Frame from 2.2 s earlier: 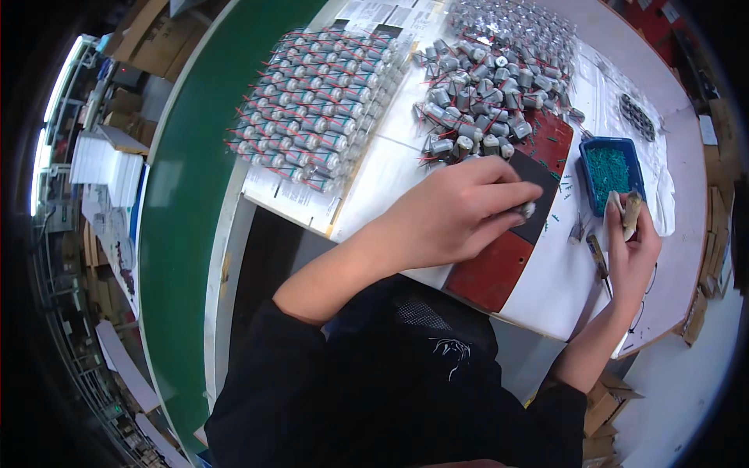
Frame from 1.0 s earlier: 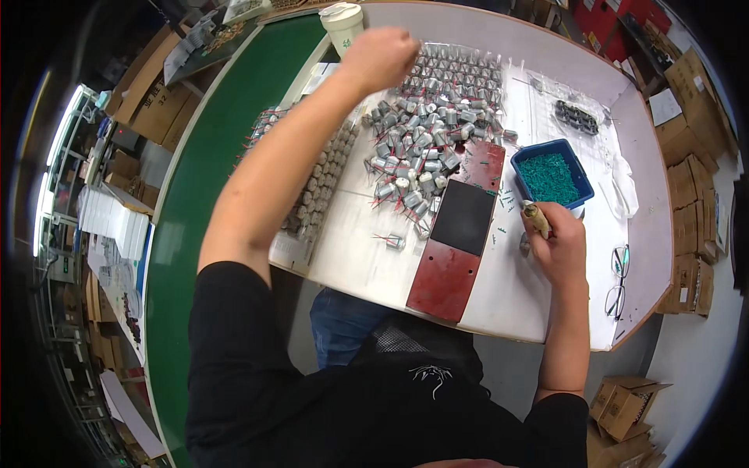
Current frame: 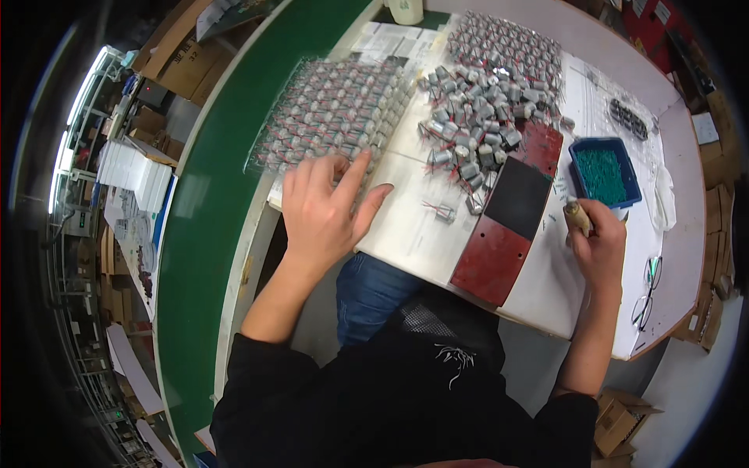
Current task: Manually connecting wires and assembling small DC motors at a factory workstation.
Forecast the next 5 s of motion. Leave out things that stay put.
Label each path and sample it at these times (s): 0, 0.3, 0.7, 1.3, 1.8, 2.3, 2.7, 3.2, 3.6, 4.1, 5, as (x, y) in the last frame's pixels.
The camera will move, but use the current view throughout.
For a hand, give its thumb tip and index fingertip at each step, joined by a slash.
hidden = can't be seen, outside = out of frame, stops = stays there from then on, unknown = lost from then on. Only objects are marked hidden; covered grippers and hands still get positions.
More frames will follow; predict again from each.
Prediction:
tape-wrapped tool with purple handle: (578, 218) (578, 215) (584, 223) (584, 219) (610, 214) (605, 187) (549, 154) (613, 193) (609, 192) (604, 202) (581, 188)
small silver DC motor with wires: (445, 212) (388, 164) (313, 109) (279, 110) (283, 110) stops
left hand: (375, 184)/(369, 152) (446, 227)/(455, 206) (312, 117)/(307, 87) (277, 117)/(280, 102) (270, 107)/(275, 89) (513, 198)/(521, 186) (502, 153)/(513, 144) (505, 172)/(524, 154) (519, 222)/(539, 214) (507, 211)/(527, 196) (506, 243)/(522, 234)
right hand: (572, 215)/(576, 207) (571, 212)/(576, 203) (573, 215)/(579, 209) (574, 212)/(578, 207) (594, 207)/(603, 201) (594, 208)/(607, 197) (552, 170)/(554, 155) (603, 155)/(594, 155) (649, 162)/(604, 148) (604, 168)/(584, 167) (560, 169)/(562, 165)

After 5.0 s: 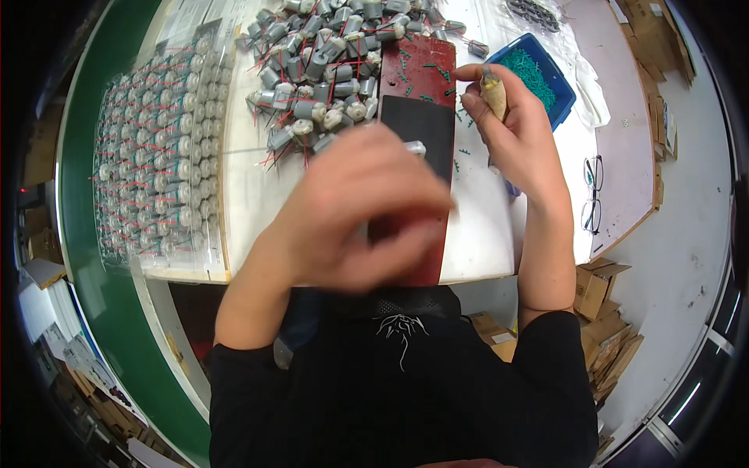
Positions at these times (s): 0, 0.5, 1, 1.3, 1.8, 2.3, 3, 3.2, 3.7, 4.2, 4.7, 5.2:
tape-wrapped tool with purple handle: (497, 111) (515, 122) (512, 137) (500, 148) (492, 151) (472, 142) (476, 143) (474, 144) (489, 163) (457, 165) (454, 161) (447, 165)
small silver DC motor with wires: (412, 150) (412, 150) (413, 165) (413, 168) (417, 170) (413, 167) (414, 166) (415, 166) (422, 169) (423, 168) (425, 167) (418, 172)
tiny green component: hidden hidden (457, 136) (442, 156) (434, 160) (427, 167) (432, 166) (433, 164) (429, 166) (429, 167) (430, 166) hidden
left hand: (421, 238)/(441, 224) outside (393, 169)/(397, 142) (402, 182)/(411, 162) (416, 179)/(419, 160) (407, 179)/(412, 135) unknown
right hand: (463, 93)/(463, 87) (476, 97)/(470, 91) (462, 130)/(463, 123) (449, 156)/(448, 145) (442, 159)/(444, 147) (436, 169)/(439, 158) (436, 162)/(440, 154) (435, 161)/(440, 151) (464, 141)/(460, 152) (447, 163)/(476, 171) (447, 150)/(476, 169) (439, 157)/(471, 171)

